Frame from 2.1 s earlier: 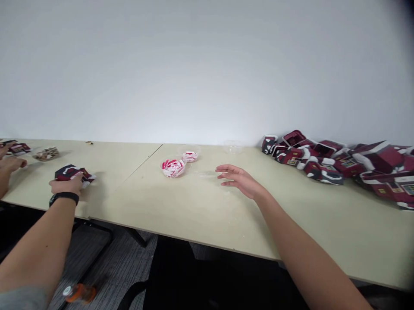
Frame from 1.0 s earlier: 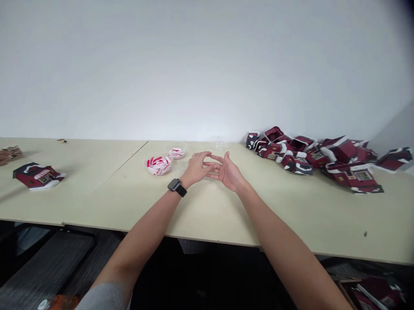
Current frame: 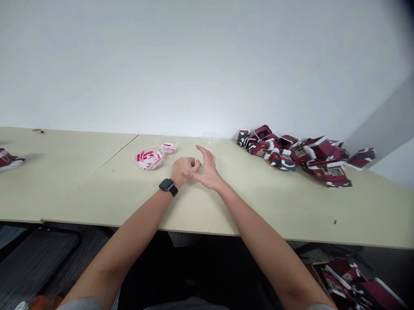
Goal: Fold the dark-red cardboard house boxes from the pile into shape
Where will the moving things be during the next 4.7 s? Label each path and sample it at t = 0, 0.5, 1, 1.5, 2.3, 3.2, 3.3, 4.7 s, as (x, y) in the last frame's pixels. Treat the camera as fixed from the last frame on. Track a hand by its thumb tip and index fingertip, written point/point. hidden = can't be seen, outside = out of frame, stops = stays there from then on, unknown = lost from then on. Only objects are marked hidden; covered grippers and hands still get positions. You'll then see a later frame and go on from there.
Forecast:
left hand: (198, 162)/(194, 171) (198, 165)/(195, 173) (191, 164)/(196, 167) (193, 168)/(196, 175) (203, 159)/(200, 162) (205, 159)/(198, 173) (199, 156)/(196, 171) (203, 160)/(193, 171)
right hand: (187, 170)/(196, 148) (194, 163)/(195, 148) (212, 166)/(205, 156) (210, 167)/(209, 169) (202, 156)/(204, 156) (203, 156)/(202, 154) (212, 155)/(208, 150) (277, 154)/(300, 138)

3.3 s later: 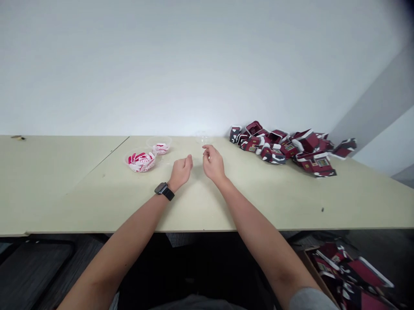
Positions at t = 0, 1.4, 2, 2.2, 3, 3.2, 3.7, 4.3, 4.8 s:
dark-red cardboard house box: (273, 156) (274, 149) (202, 163) (191, 152) (203, 150) (204, 150) (202, 151) (198, 155) (197, 157)
red-and-white striped awning piece: hidden hidden hidden hidden hidden hidden hidden (166, 143) (195, 155)
left hand: (192, 155)/(189, 171) (196, 159)/(187, 170) (201, 166)/(199, 152) (192, 154)/(193, 152) (144, 149)/(142, 139) (132, 159)/(134, 154) (140, 161)/(141, 161) (159, 143)/(161, 142) (188, 156)/(191, 155)
right hand: (205, 153)/(201, 149) (267, 149)/(288, 133) (216, 168)/(196, 168) (213, 155)/(204, 134) (203, 153)/(209, 149) (203, 152)/(209, 149) (201, 154)/(207, 150) (197, 157)/(202, 153) (196, 159)/(199, 156)

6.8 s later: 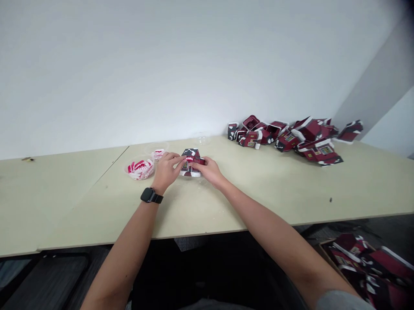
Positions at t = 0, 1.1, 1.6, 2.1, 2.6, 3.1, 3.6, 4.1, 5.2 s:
red-and-white striped awning piece: (189, 159) (187, 161) (188, 165) (190, 167) stops
left hand: (185, 160)/(187, 159) (188, 161)/(190, 159) (189, 165)/(190, 158) (191, 168)/(190, 159) (191, 167)/(188, 161) (191, 168)/(189, 161) (192, 169)/(190, 160) stops
right hand: (190, 163)/(195, 162) (189, 163)/(194, 159) (189, 166)/(194, 160) (191, 169)/(195, 159) (192, 171)/(194, 158) (191, 170)/(194, 158) (191, 172)/(194, 158) stops

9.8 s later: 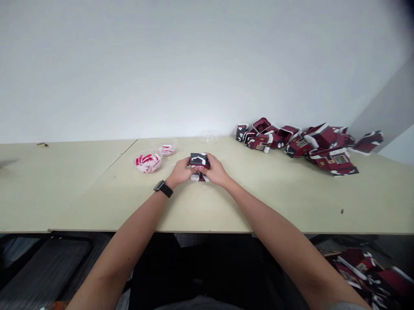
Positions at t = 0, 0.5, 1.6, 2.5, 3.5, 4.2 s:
dark-red cardboard house box: (199, 166) (199, 166) (204, 155) (199, 162) stops
red-and-white striped awning piece: (199, 168) (199, 167) (199, 157) (195, 162) (197, 158) (196, 157)
left hand: (199, 167)/(198, 162) (198, 167)/(198, 160) (195, 155)/(190, 165) (196, 155)/(191, 165) (202, 160)/(202, 168) (202, 159)/(199, 168)
right hand: (199, 168)/(200, 156) (198, 167)/(199, 156) (202, 158)/(209, 146) (195, 160)/(202, 150) (201, 157)/(206, 149) (201, 156)/(203, 150)

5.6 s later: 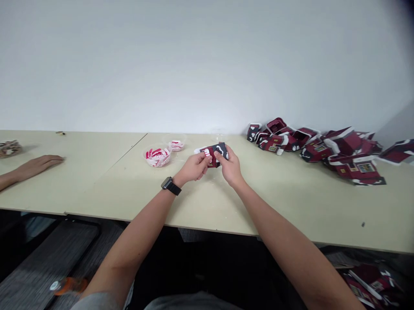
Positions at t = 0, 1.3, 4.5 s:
left hand: (213, 156)/(207, 165) (212, 159)/(204, 168) (189, 154)/(192, 150)

